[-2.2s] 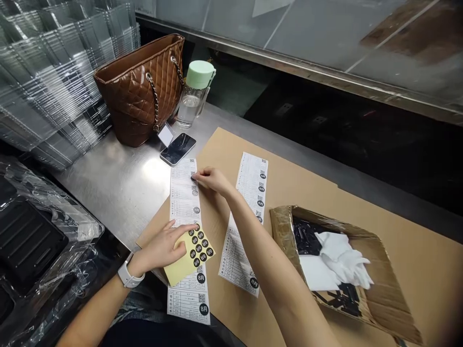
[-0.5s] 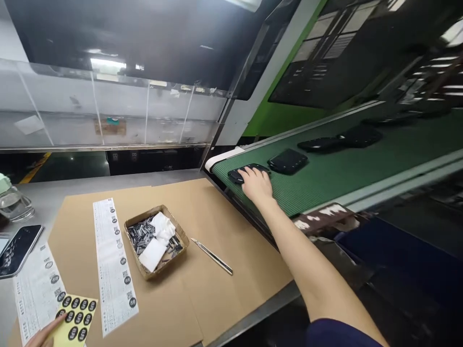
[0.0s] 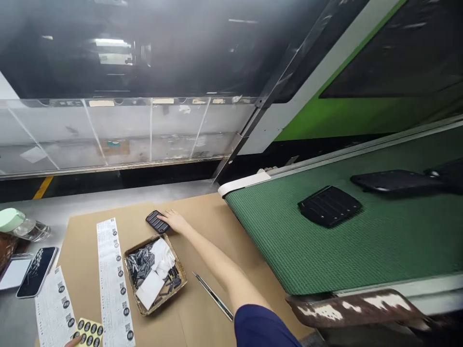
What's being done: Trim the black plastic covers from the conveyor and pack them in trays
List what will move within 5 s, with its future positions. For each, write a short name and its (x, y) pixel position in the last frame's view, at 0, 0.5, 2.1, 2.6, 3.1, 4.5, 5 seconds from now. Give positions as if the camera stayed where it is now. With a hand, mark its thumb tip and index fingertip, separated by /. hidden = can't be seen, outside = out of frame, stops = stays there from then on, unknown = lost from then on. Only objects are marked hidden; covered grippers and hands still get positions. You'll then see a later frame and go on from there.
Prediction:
yellow sticker sheet: hidden (116, 277) (119, 281) hidden hidden outside outside
black ribbed plastic cover: (157, 222) (175, 224) (153, 221) stops
black ribbed plastic cover: (330, 206) (330, 206) (177, 217) (168, 223) stops
black ribbed plastic cover: (391, 181) (391, 181) (391, 181) (395, 182) hidden (180, 225) (180, 225)
right hand: (163, 221)/(155, 219) (180, 237)/(182, 223) (182, 206)/(183, 205) (337, 167)/(336, 165) unknown

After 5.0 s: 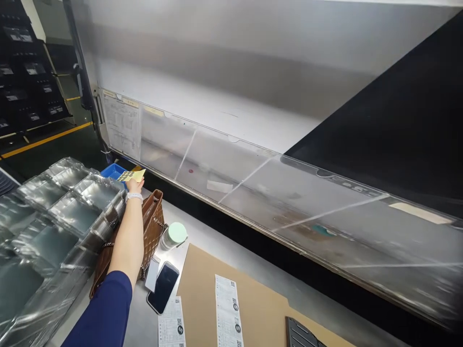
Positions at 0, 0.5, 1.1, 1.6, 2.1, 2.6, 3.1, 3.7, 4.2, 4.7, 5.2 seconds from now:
yellow sticker sheet: (132, 175) (122, 183) stops
white printed label strip: (171, 326) (171, 326) (171, 326) (171, 326) (171, 326) (171, 326) (171, 326) outside outside outside outside
white printed label strip: (229, 313) (229, 313) (229, 313) outside outside outside outside outside stops
left hand: (134, 170)/(136, 171) (150, 176)/(150, 170) outside outside outside outside outside outside outside outside outside

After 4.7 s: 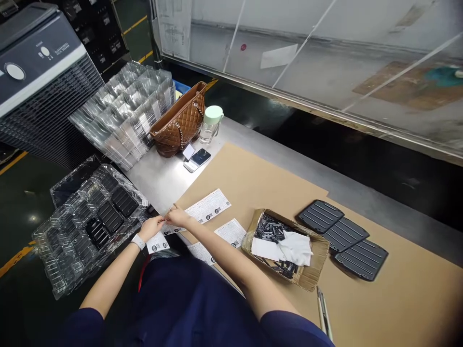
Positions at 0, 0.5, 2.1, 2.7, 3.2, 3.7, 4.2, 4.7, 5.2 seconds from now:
white printed label strip: (195, 214) (197, 215) (199, 227) (197, 217) (202, 221) (196, 220) (162, 225) (154, 233) (155, 220)
white printed label strip: (223, 238) (223, 238) (219, 243) (209, 234) (215, 235) (209, 224) hidden hidden hidden
bunch of torn-off white labels: (157, 243) (158, 243) (167, 253) (173, 249) (166, 257) (157, 264) (146, 273) (134, 287) (145, 268)
left hand: (162, 223)/(165, 222) (165, 222)/(166, 226) (181, 238)/(178, 245) (181, 235)/(179, 241) (176, 238)/(176, 240) (168, 244)/(168, 244) (147, 246)/(151, 245) (135, 258)/(139, 258) (140, 245)/(144, 246)
right hand: (166, 222)/(166, 222) (168, 223)/(168, 224) (214, 262)/(205, 242) (203, 226)/(202, 228) (189, 229)/(184, 219) (180, 225)/(177, 228) (177, 209)/(173, 197) (182, 211)/(178, 204) (185, 209)/(184, 208)

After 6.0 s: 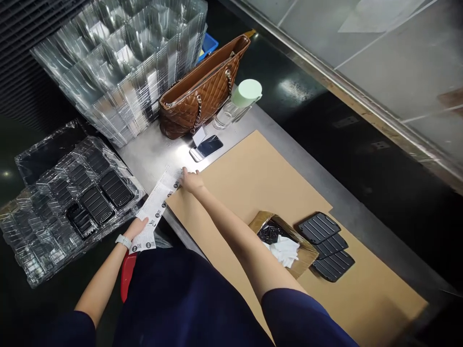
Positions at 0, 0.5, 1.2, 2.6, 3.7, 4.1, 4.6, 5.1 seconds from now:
white printed label strip: (157, 200) (163, 206) (164, 203) (168, 192) stops
large brown cardboard sheet: (246, 200) (241, 203) (238, 215) stops
bunch of torn-off white labels: (143, 240) (151, 237) (157, 234) (162, 233) (176, 264) (193, 315) (144, 311) (109, 327)
single white printed label: hidden hidden hidden hidden hidden hidden (179, 298) (143, 346)
left hand: (149, 219)/(150, 216) (164, 221)/(164, 215) (161, 216)/(162, 216) (161, 212)/(162, 206) (191, 251)/(192, 242) (203, 286)/(194, 256) (171, 289)/(162, 284) (141, 314)/(135, 313)
right hand: (179, 180)/(183, 172) (174, 192)/(176, 190) (186, 233)/(186, 219) (179, 229)/(181, 214) (223, 297)/(221, 284) (212, 291)/(199, 277) (184, 282)/(181, 269) (146, 322)/(146, 316)

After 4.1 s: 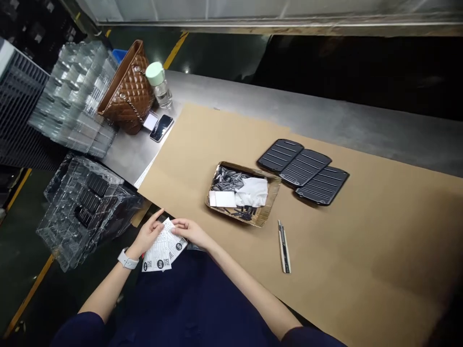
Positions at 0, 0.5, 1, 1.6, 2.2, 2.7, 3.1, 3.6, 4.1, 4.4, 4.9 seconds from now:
bunch of torn-off white labels: (162, 250) (124, 253) (99, 266) (123, 305) outside outside hidden hidden hidden hidden hidden
single white printed label: hidden (149, 240) (121, 273) (141, 324) outside outside hidden hidden hidden hidden outside
left hand: (163, 224)/(163, 210) (139, 233)/(137, 235) (117, 251)/(116, 255) (148, 318)/(142, 299) outside outside unknown
right hand: (171, 226)/(169, 224) (148, 226)/(148, 219) (118, 254)/(121, 253) (153, 315)/(156, 315) outside unknown

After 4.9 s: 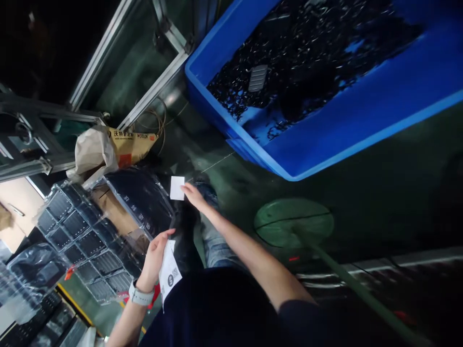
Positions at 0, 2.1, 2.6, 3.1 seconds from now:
bunch of torn-off white labels: (169, 273) (117, 255) (93, 285) (98, 278)
single white printed label: (177, 188) (58, 233) (100, 226) (71, 227)
left hand: (169, 234)/(175, 232) (109, 246)/(116, 240) (85, 270)/(87, 261) (91, 263)/(95, 253)
right hand: (178, 186)/(179, 191) (61, 236)/(61, 231) (98, 227)/(99, 223) (72, 228)/(71, 227)

